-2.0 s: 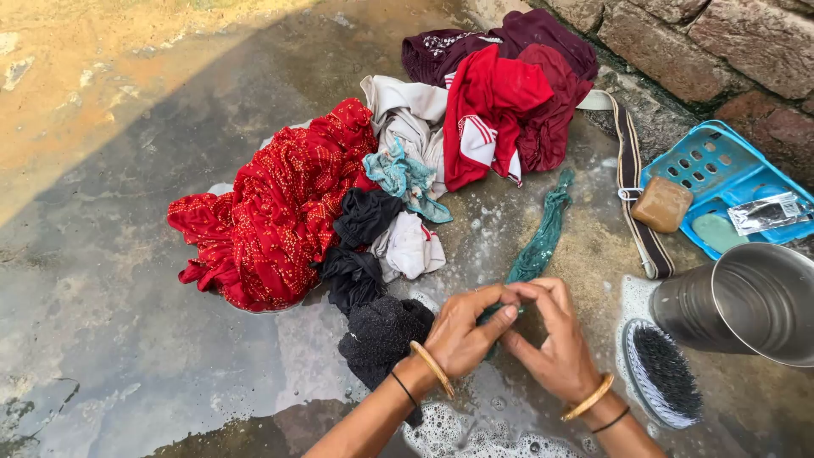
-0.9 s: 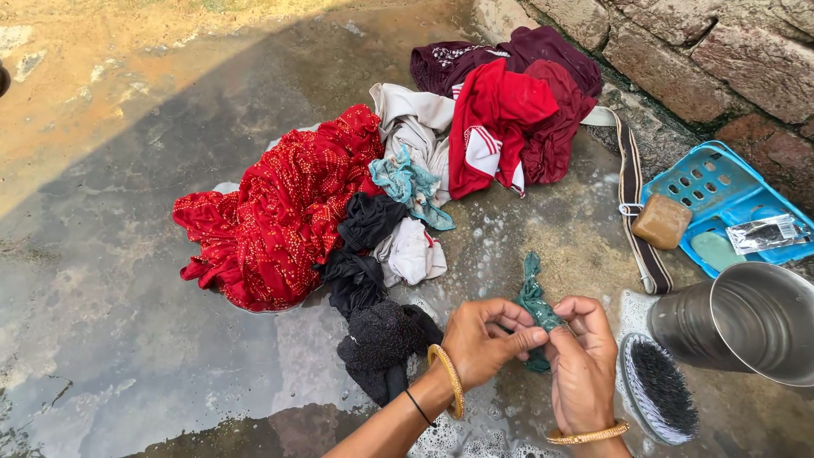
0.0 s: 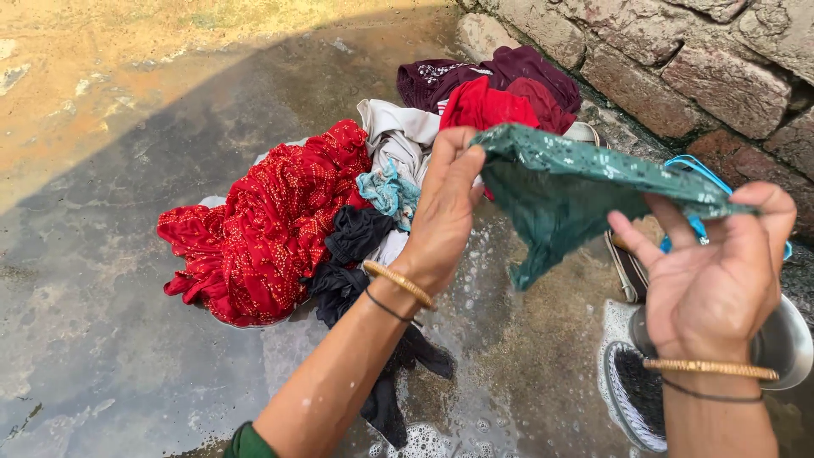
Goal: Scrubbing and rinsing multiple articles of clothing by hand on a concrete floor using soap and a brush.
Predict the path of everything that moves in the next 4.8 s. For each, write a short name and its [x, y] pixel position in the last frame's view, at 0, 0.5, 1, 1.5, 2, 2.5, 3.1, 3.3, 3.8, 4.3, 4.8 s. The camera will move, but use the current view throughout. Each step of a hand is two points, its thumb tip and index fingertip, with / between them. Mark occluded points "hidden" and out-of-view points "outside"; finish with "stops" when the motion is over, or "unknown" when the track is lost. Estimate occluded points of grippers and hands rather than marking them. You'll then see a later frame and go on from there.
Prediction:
teal patterned cloth: [572, 191] [536, 256] [524, 306] [533, 273] [525, 303] [518, 300] stops
blue plastic soap case: [693, 172] [693, 172] [693, 172] [693, 172] [693, 172] [706, 197] [651, 200] [646, 215] [633, 191] [440, 281] [250, 369]
brown soap bar: [649, 225] [649, 225] [649, 225] [649, 225] [649, 225] [649, 225] [603, 187] [631, 199] [630, 168] [446, 239] [261, 312]
striped belt: [623, 261] [623, 261] [623, 261] [623, 261] [623, 261] [623, 261] [596, 125] [591, 158] [586, 134] [521, 195] [489, 236]
left hand: [472, 150]/[480, 150] [451, 282]/[446, 300] [503, 347]/[475, 288] [512, 370]/[460, 287] [528, 356]/[487, 286] [665, 235]/[606, 211] [620, 216]/[582, 177] [647, 237]/[618, 189] [621, 204]/[574, 171] [433, 291]/[382, 250] [208, 387]/[182, 381]
right hand: [729, 207]/[740, 192] [637, 332]/[616, 329] [541, 231]/[569, 204] [461, 320]/[459, 268] [579, 276]/[585, 255] [732, 210]/[744, 194] [655, 218]/[655, 224] [649, 236]/[685, 224] [657, 201]/[650, 201] [481, 278]/[480, 272] [288, 367]/[290, 331]

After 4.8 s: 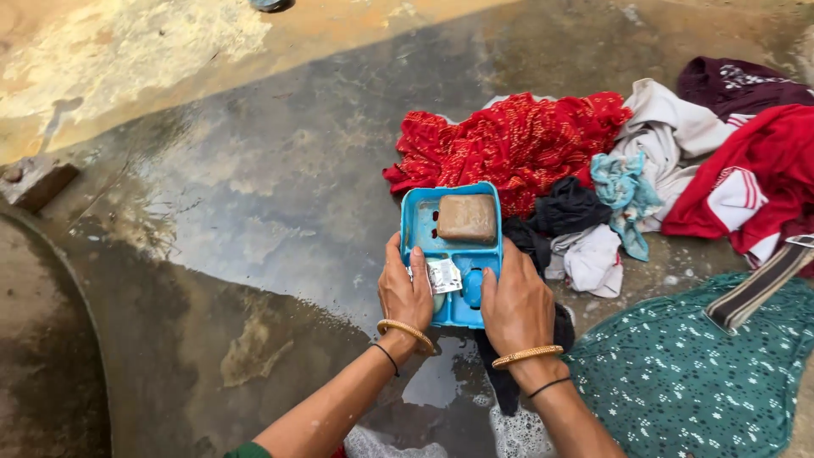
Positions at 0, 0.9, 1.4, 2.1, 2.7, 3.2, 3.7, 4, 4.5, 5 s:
teal patterned cloth: [693, 375] [693, 375] [693, 375] [693, 375] [689, 365] [709, 350] [721, 359] [687, 389] [729, 348] [747, 349]
blue plastic soap case: [452, 254] [363, 273] stops
brown soap bar: [467, 218] [388, 251] stops
oval scrub brush: outside outside outside outside [753, 436] [640, 400] [678, 421] [726, 321] [686, 425] [688, 384]
left hand: [418, 248]/[399, 233] [431, 268]/[421, 227] [674, 405]/[687, 346] [691, 414]/[714, 353] [663, 442]/[667, 353] [621, 395]/[626, 304] [632, 417]/[659, 320] [641, 429]/[636, 303] [624, 351]/[631, 311] [622, 353]/[636, 316]
right hand: [487, 271]/[502, 243] [440, 301]/[437, 252] [653, 388]/[692, 347] [732, 453]/[788, 420] [692, 410]/[775, 382] [608, 383]/[639, 350] [607, 352]/[617, 333] [679, 266]/[711, 254] [631, 347]/[652, 310] [648, 333]/[665, 309]

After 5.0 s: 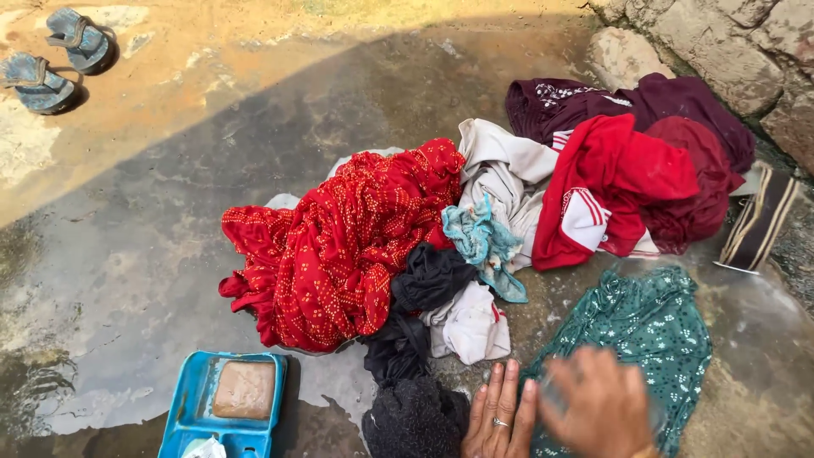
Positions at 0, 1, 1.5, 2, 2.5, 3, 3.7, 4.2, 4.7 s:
teal patterned cloth: [636, 343] [611, 377] [565, 398] [585, 381] [611, 359] [605, 375] [643, 336] [595, 345] [590, 349]
oval scrub brush: [598, 407] [767, 332] [666, 362] [708, 287] [694, 289] [652, 357] [732, 324] [690, 306] [729, 281]
left hand: [524, 421]/[523, 380] outside/[519, 456] outside unknown
right hand: [540, 392]/[549, 356] [745, 290]/[774, 264] [587, 327]/[615, 316] [642, 251]/[672, 257] [635, 265]/[670, 268] [608, 306]/[646, 305] [638, 341]/[673, 307] [625, 281]/[661, 285] [652, 254]/[685, 255]

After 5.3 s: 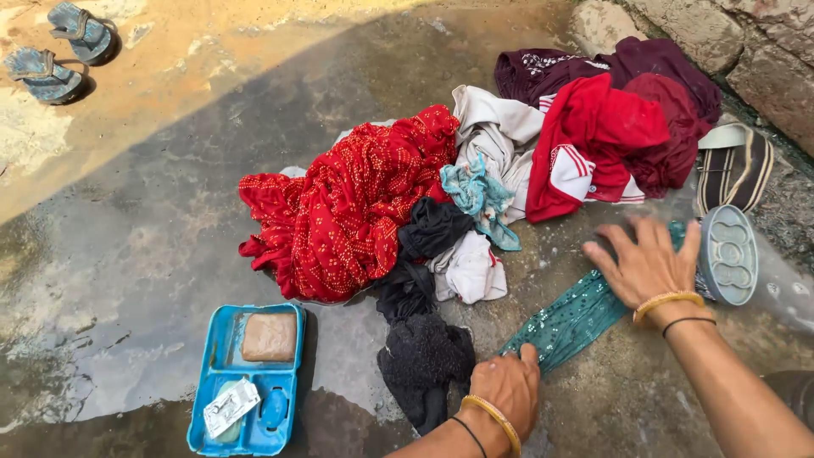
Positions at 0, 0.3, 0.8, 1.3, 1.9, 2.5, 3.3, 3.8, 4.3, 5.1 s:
teal patterned cloth: [579, 316] [598, 335] [584, 341] [612, 352] [393, 329] [411, 300] stops
red shirt with white striped trim: [588, 142] [588, 142] [588, 142] [588, 142] [588, 142] [588, 142] [575, 135] [553, 192] [552, 205] [532, 215]
maroon garment: [668, 131] [668, 131] [668, 131] [668, 131] [668, 131] [668, 131] [668, 131] [668, 131] [615, 134] [593, 190]
dark purple garment with white trim: [610, 67] [610, 67] [610, 67] [610, 67] [610, 67] [610, 67] [610, 67] [610, 67] [610, 67] [589, 90]
left hand: [523, 394]/[517, 367] [520, 296]/[526, 312] [592, 325]/[609, 317] [630, 344]/[626, 325] [454, 287]/[434, 255] [544, 300]/[548, 246] [551, 229]/[551, 211] [551, 258]/[544, 222] [567, 228]/[562, 162] [565, 243]/[587, 174]
right hand: [607, 244]/[624, 227] [620, 341]/[627, 343] [607, 324]/[619, 308] [649, 325]/[607, 331] [481, 297]/[437, 293] [548, 265]/[552, 252] [569, 194]/[584, 136] [570, 180]/[582, 149] [594, 167]/[653, 107] [572, 117]/[591, 89]

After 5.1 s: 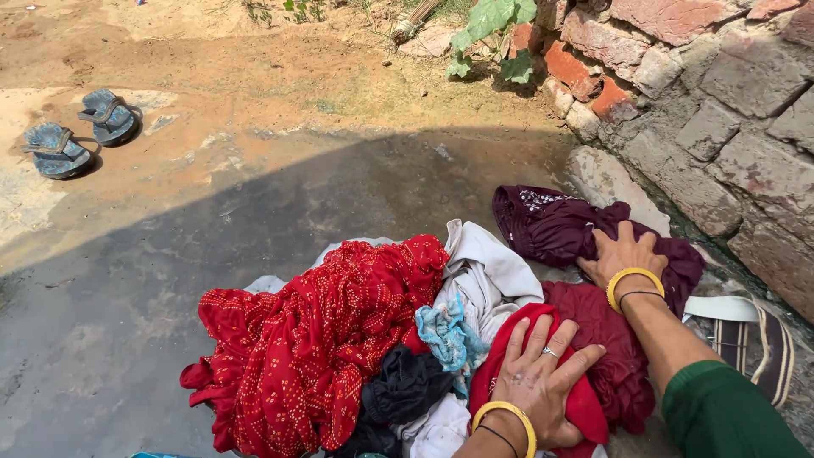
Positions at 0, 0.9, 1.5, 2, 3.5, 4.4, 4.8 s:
red shirt with white striped trim: [534, 375] [570, 407] [535, 424] [557, 424] stops
dark purple garment with white trim: [598, 239] [706, 371] outside outside outside outside outside
left hand: [574, 436]/[601, 351] [611, 455]/[643, 370] outside/[620, 448] outside outside outside outside
right hand: [581, 267]/[600, 239] [635, 309]/[654, 302] outside outside outside outside outside

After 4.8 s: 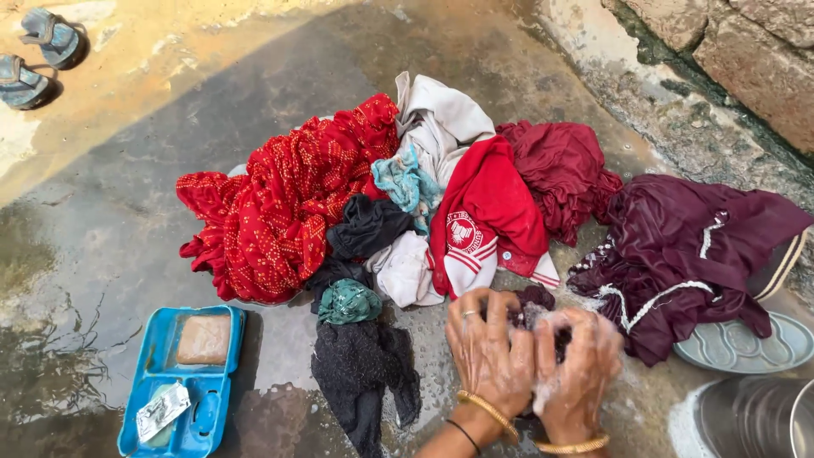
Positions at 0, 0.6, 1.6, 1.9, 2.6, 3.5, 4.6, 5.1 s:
dark purple garment with white trim: [668, 267] [674, 273] [673, 274] [683, 258] [675, 259] [676, 267] [674, 255] [686, 267]
left hand: [525, 314]/[512, 300] [548, 318]/[541, 325] [559, 326]/[542, 314] [566, 330]/[551, 314] [550, 310]/[544, 310] [551, 339]/[547, 319] [555, 319]/[546, 318] [572, 326]/[551, 318]
right hand: [542, 319]/[556, 316] [572, 321]/[570, 318] [560, 336]/[579, 328] [558, 345]/[575, 322] [572, 317]/[566, 312] [556, 335]/[565, 334] [547, 333]/[554, 321] [560, 325]/[571, 328]

